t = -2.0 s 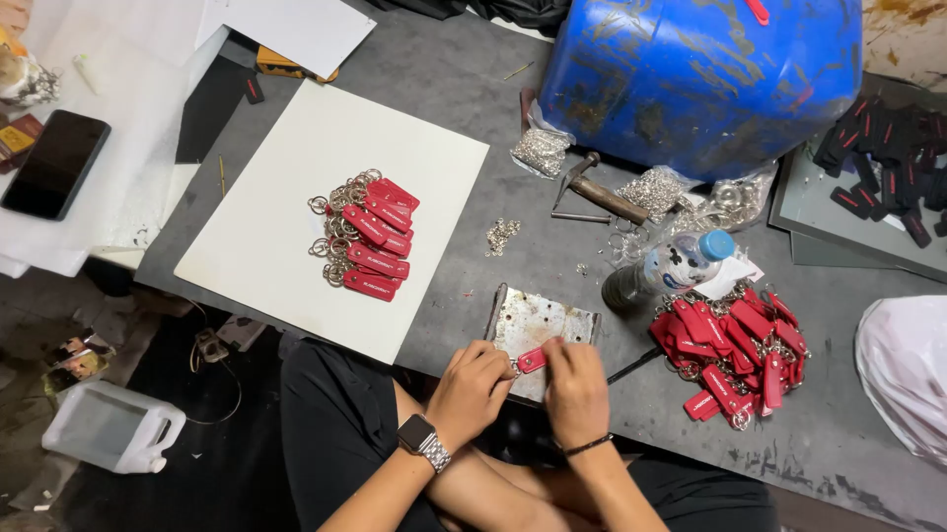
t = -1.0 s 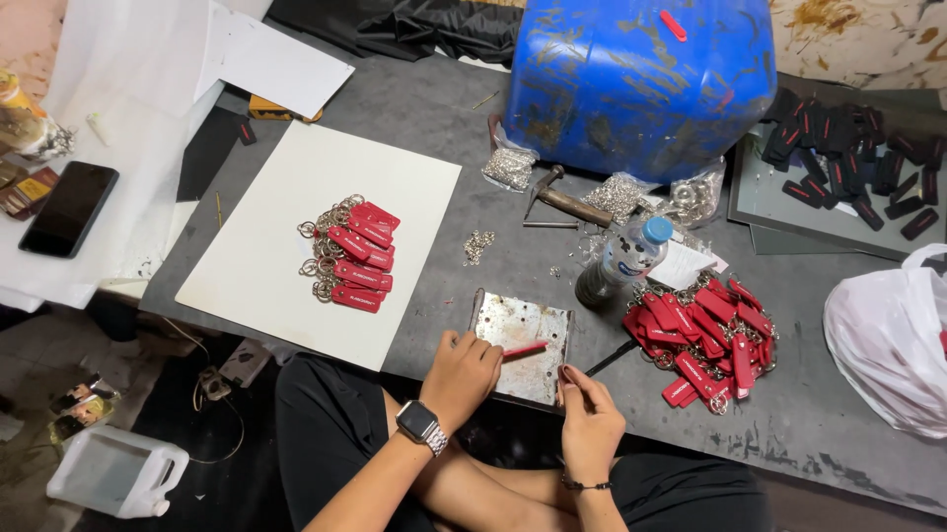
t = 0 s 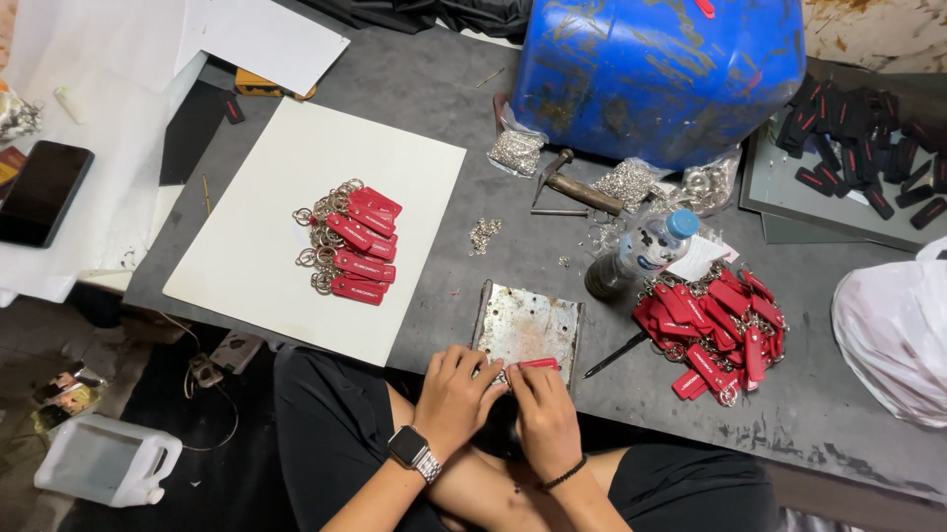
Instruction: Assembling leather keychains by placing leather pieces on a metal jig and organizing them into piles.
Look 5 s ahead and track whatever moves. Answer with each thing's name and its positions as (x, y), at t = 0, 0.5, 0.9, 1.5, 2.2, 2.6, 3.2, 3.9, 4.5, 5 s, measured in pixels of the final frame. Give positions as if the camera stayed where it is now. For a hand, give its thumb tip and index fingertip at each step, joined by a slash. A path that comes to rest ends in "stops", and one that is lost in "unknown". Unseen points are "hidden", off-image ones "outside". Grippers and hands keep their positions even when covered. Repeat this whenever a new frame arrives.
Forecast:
red leather keychain: (536, 365) (519, 367) (529, 362) (522, 364) (530, 378) (539, 390) (517, 390) (349, 291) stops
left hand: (500, 384)/(499, 363) (496, 387)/(494, 366) (493, 385)/(494, 362) (501, 385)/(495, 363) (501, 382)/(498, 379) (501, 408)/(503, 400) (478, 415)/(478, 410) (330, 259)/(329, 247) (378, 365)/(378, 385) (474, 415)/(472, 431)
right hand: (517, 397)/(510, 365) (531, 389)/(527, 365) (507, 392)/(504, 364) (552, 375)/(550, 343) (567, 355)/(558, 326) (586, 375)/(545, 359) (576, 374)/(531, 345) (388, 294)/(407, 269) (476, 392)/(479, 374) (562, 352)/(559, 342)

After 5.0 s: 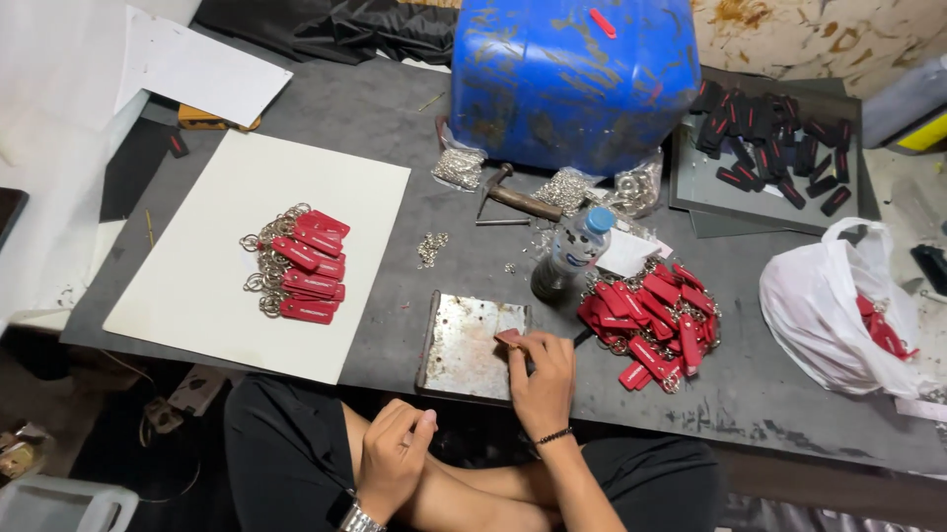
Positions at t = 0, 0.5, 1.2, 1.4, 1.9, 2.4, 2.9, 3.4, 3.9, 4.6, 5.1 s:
small brown cloth: (511, 340) (492, 413) (472, 436) (473, 437) (479, 421) (564, 342) (606, 289) (527, 341) (524, 343) (554, 332) (562, 356)
plastic bottle with blue cap: (571, 256) (571, 256) (571, 256) (571, 256) (571, 256) (571, 256) (571, 259) (471, 317) (477, 309) (528, 247) (556, 245)
left hand: (431, 416)/(430, 432) (487, 418)/(487, 418) (458, 427)/(476, 420) (469, 431)/(476, 421) (472, 417)/(477, 405) (531, 304)/(526, 264) (561, 293)/(570, 227) (467, 341)/(485, 291) (464, 310)/(492, 286) (533, 284)/(522, 222) (559, 284)/(538, 225)
right hand: (514, 351)/(511, 342) (516, 422)/(495, 404) (490, 441)/(480, 431) (492, 442)/(477, 434) (490, 428)/(476, 413) (574, 350)/(563, 335) (626, 295)/(616, 275) (541, 347)/(527, 332) (540, 349)/(526, 330) (570, 344)/(556, 328) (576, 361)/(565, 349)

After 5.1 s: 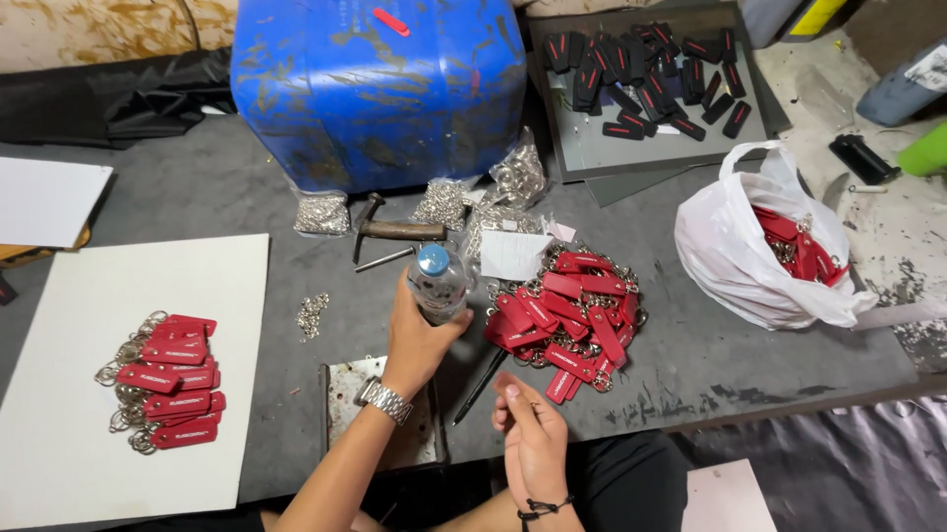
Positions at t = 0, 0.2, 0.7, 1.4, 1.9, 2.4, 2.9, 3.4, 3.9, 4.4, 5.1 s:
red leather keychain: (570, 362) (570, 362) (557, 367) (407, 402) (392, 410) (394, 411) (378, 417) (387, 411) stops
small brown cloth: (505, 384) (561, 385) (600, 393) (511, 427) (436, 404) hidden hidden hidden hidden hidden hidden
left hand: (466, 319)/(425, 261) (462, 365)/(437, 336) (550, 368)/(550, 383) (397, 403)/(400, 391) (379, 434)/(379, 412) stops
right hand: (513, 393)/(501, 380) (573, 394)/(562, 379) (614, 401)/(601, 386) (523, 437)/(507, 421) (439, 414)/(434, 397) (403, 436)/(390, 410) (407, 411)/(393, 387) (403, 433)/(388, 405) (408, 426)/(393, 397) (419, 416)/(404, 385) (408, 431)/(392, 404)

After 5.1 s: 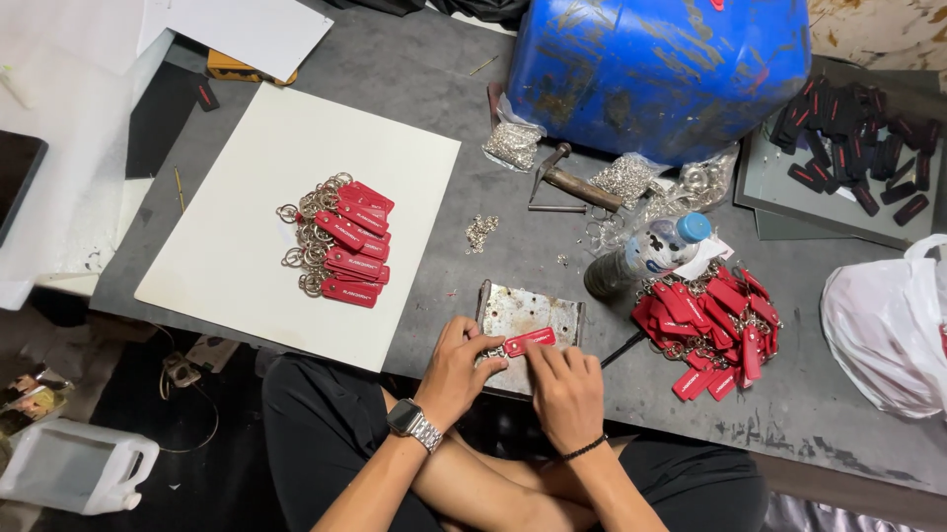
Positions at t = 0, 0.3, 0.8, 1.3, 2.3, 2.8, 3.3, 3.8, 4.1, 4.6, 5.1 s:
red leather keychain: (527, 341) (528, 342) (529, 343) (528, 336) (529, 342) (530, 341) (530, 342) (539, 356) (535, 353) (521, 355) (527, 354)
small brown cloth: hidden hidden hidden hidden hidden hidden (534, 375) (576, 372) hidden hidden hidden
right hand: (534, 366)/(530, 337) (522, 374)/(524, 343) (516, 380)/(516, 348) (513, 363)/(507, 338) (536, 364)/(540, 337) (565, 344)/(561, 321) (539, 391)/(533, 369) (580, 389)/(577, 369) (547, 371)/(550, 345) (536, 362)/(535, 334) (541, 372)/(537, 344)

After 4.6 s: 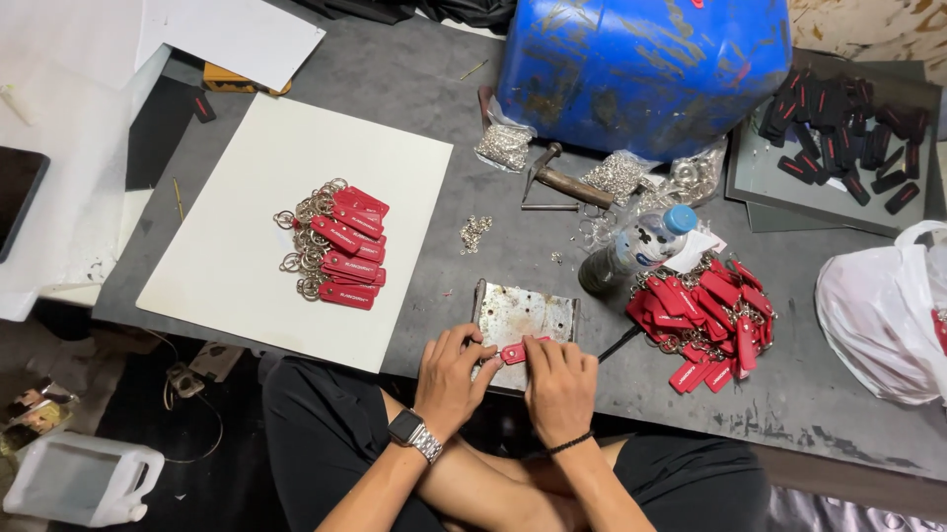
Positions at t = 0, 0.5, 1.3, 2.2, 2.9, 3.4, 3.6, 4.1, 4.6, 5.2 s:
small brown cloth: hidden hidden hidden hidden hidden hidden hidden hidden (547, 395) (567, 394)
left hand: (497, 362)/(490, 355) (495, 361)/(488, 354) (495, 362)/(491, 356) (495, 363)/(488, 354) (496, 363)/(488, 356) (496, 362)/(490, 357) (497, 363)/(490, 358) (498, 363)/(491, 357) (509, 373)/(496, 350) (497, 345)/(492, 332)
right hand: (530, 360)/(529, 332) (535, 370)/(531, 342) (531, 361)/(527, 343) (539, 355)/(536, 332) (548, 375)/(551, 339) (523, 379)/(521, 344) (547, 358)/(549, 328) (529, 372)/(534, 342) (553, 412)/(543, 390) (579, 405)/(565, 386)

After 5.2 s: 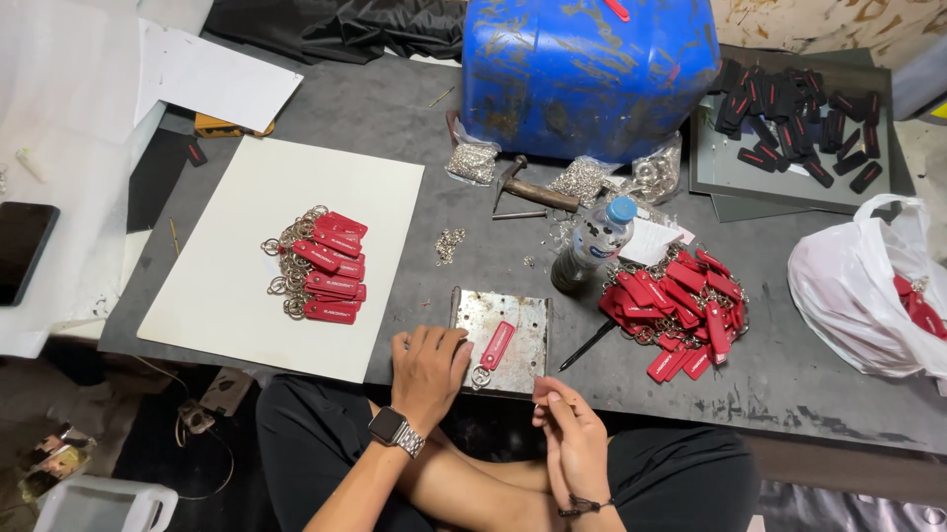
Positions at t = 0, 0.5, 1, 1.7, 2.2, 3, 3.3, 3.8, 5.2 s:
red leather keychain: (497, 346) (495, 342) (493, 341) (483, 347) (483, 347) (494, 335) (495, 335) (492, 345) (394, 365)
small brown cloth: (542, 389) (521, 350) hidden hidden hidden hidden hidden (538, 328) (440, 355)
left hand: (468, 345)/(463, 334) (479, 372)/(473, 345) (477, 370)/(470, 357) (474, 368)/(468, 354) (473, 370)/(467, 353) (472, 371)/(468, 352) (476, 372)/(468, 354) (475, 373)/(471, 356) (361, 359)/(362, 348)
right hand: (554, 398)/(540, 382) (529, 360)/(525, 343) (494, 362)/(490, 343) (493, 354)/(483, 334) (499, 350)/(493, 324) (480, 372)/(472, 345) (483, 368)/(475, 342) (542, 338)/(535, 323) (451, 362)/(438, 345)

